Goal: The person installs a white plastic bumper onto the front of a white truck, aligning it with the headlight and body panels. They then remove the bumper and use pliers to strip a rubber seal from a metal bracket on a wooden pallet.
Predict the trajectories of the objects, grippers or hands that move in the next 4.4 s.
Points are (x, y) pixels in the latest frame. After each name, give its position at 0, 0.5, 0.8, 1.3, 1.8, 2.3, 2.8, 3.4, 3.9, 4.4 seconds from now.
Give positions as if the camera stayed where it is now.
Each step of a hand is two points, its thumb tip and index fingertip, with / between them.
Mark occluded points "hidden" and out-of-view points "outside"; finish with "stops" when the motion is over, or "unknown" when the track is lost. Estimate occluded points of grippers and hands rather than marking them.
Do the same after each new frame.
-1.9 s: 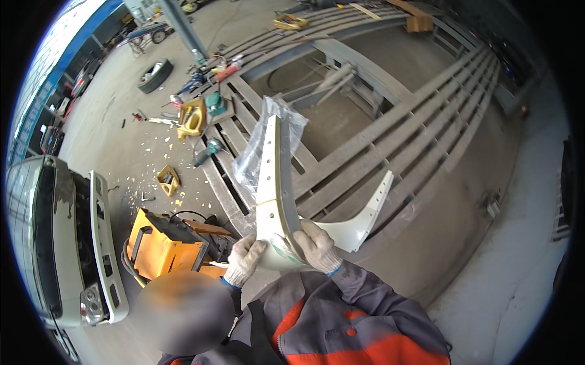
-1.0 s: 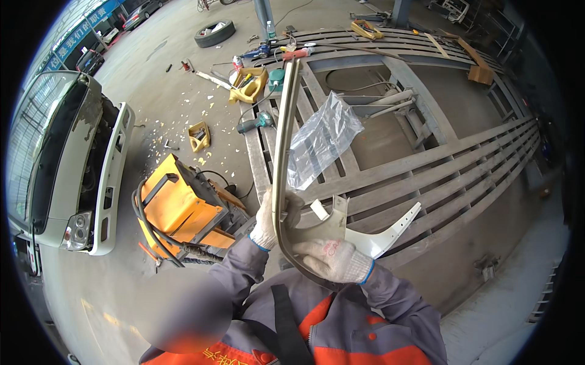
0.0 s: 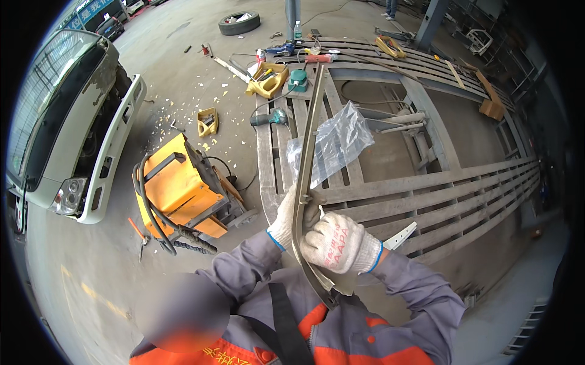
left hand: (299, 183)/(322, 200) (311, 226)/(313, 192) (296, 217)/(307, 188) (296, 220)/(305, 197) (291, 218)/(302, 203) (245, 209)/(232, 172) (258, 241)/(270, 206) (279, 251)/(289, 216) (295, 249)/(299, 215) (291, 265)/(282, 235)
right hand: (314, 254)/(310, 247) (313, 254)/(310, 246) (312, 246)/(307, 235) (303, 250)/(299, 241) (299, 248)/(298, 243) (306, 241)/(306, 230) (351, 197)/(358, 189) (361, 211)/(367, 214) (359, 218)/(364, 219) (335, 225)/(344, 224)

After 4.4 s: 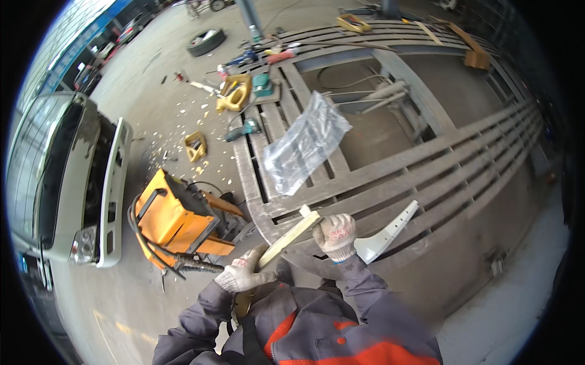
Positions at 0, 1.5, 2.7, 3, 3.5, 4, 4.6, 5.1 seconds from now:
metal pliers: (164, 280) (164, 280) (183, 267) (181, 267) (125, 273) (109, 310) outside (258, 354)
left hand: (273, 277)/(263, 248) (218, 354)/(218, 356) (186, 350)/(178, 355) (174, 338)/(167, 341) (124, 304)/(118, 292) (90, 284)/(85, 264) (121, 323)/(123, 311) (220, 243)/(226, 222)
right hand: (312, 228)/(323, 225) (139, 260)/(143, 261) (186, 277)/(190, 274) (182, 272)/(187, 272) (132, 286)/(132, 285) (118, 321)/(113, 313) outside (240, 358)/(244, 352)

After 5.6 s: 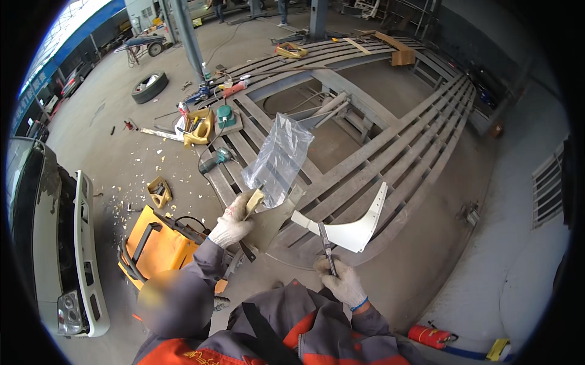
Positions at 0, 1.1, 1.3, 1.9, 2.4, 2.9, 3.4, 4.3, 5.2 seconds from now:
metal pliers: (327, 248) (256, 221) (252, 226) (249, 225) (248, 226) (247, 228) stops
left hand: (250, 222)/(254, 194) (241, 216)/(234, 209) (236, 221)/(229, 219) (229, 224)/(225, 218) (229, 226)/(225, 219) (228, 227)/(225, 221) stops
right hand: (325, 277)/(319, 268) (276, 232)/(269, 228) (271, 237)/(266, 231) (261, 249)/(258, 232) (260, 246)/(255, 232) (261, 249)/(255, 234) (262, 248)/(256, 235) (263, 247)/(264, 241) (265, 249)/(262, 240)

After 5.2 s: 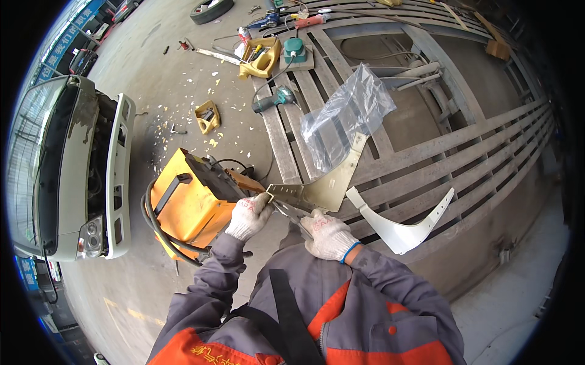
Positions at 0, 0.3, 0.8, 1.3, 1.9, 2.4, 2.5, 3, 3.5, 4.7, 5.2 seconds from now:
metal pliers: (292, 213) (293, 211) (294, 210) (295, 212) (296, 214) (296, 211) (296, 207) (297, 201) (303, 197) (303, 207) (295, 219)
left hand: (270, 206)/(270, 197) (272, 203)/(269, 194) (275, 201)/(270, 196) (274, 207)/(272, 199) (274, 207)/(271, 200) (274, 203)/(271, 195) (275, 203)/(271, 194) (285, 209)/(277, 204) (295, 208)/(285, 207) (278, 210)/(274, 204) (270, 212)/(268, 206)
right hand: (306, 240)/(306, 226) (308, 241)/(306, 220) (307, 240)/(305, 222) (310, 242)/(309, 226) (309, 240)/(309, 232) (309, 239)/(305, 221) (309, 237)/(306, 216) (317, 226)/(325, 207) (328, 215)/(328, 203) (323, 237)/(323, 218) (310, 248)/(308, 230)

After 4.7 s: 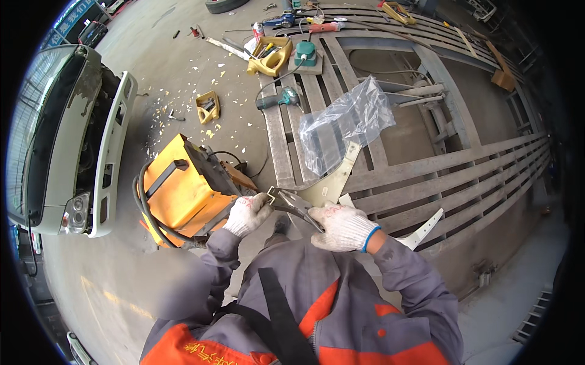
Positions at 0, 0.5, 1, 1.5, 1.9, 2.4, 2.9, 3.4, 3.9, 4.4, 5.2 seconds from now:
metal pliers: (298, 207) (287, 218) (283, 215) (282, 216) (283, 218) (282, 217) (291, 214) stops
left hand: (271, 208)/(267, 202) (263, 209)/(261, 203) (260, 207)/(259, 189) (260, 209)/(262, 186) (257, 206)/(261, 185) (258, 207)/(260, 186) (256, 203)/(260, 186) (251, 195)/(256, 188) (257, 194)/(265, 194) (259, 190)/(267, 192) (266, 199)/(268, 201)
right hand: (315, 239)/(315, 220) (300, 248)/(298, 230) (300, 244)/(296, 228) (298, 242)/(295, 226) (299, 242)/(295, 229) (298, 242)/(295, 229) (303, 236)/(302, 226) (299, 237)/(301, 228) (289, 231)/(286, 226) (294, 227)/(286, 225) (298, 227)/(290, 225)

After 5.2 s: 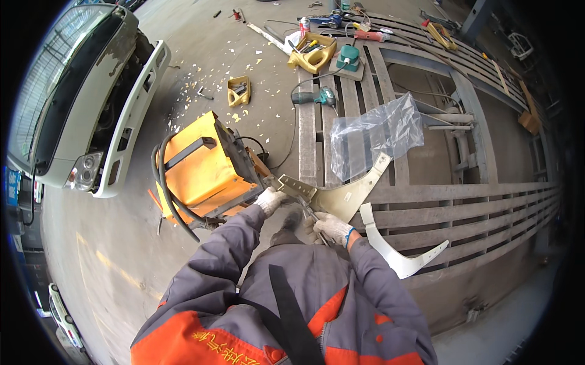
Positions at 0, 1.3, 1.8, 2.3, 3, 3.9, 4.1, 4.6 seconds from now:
metal pliers: (310, 213) (312, 208) (312, 209) (313, 210) (315, 208) (285, 165) (289, 163) (297, 145)
left hand: (288, 194)/(289, 196) (290, 190)/(292, 192) (290, 191)/(294, 190) (293, 190)/(296, 192) (288, 191)/(291, 191) (302, 185)/(302, 178) (304, 185)/(304, 175) (311, 187)/(303, 187)
right hand: (315, 228)/(307, 225) (316, 228)/(309, 226) (317, 227)/(310, 226) (318, 225)/(313, 225) (318, 225)/(314, 225) (304, 186)/(303, 174) (305, 187)/(308, 176) (311, 170)/(313, 159)

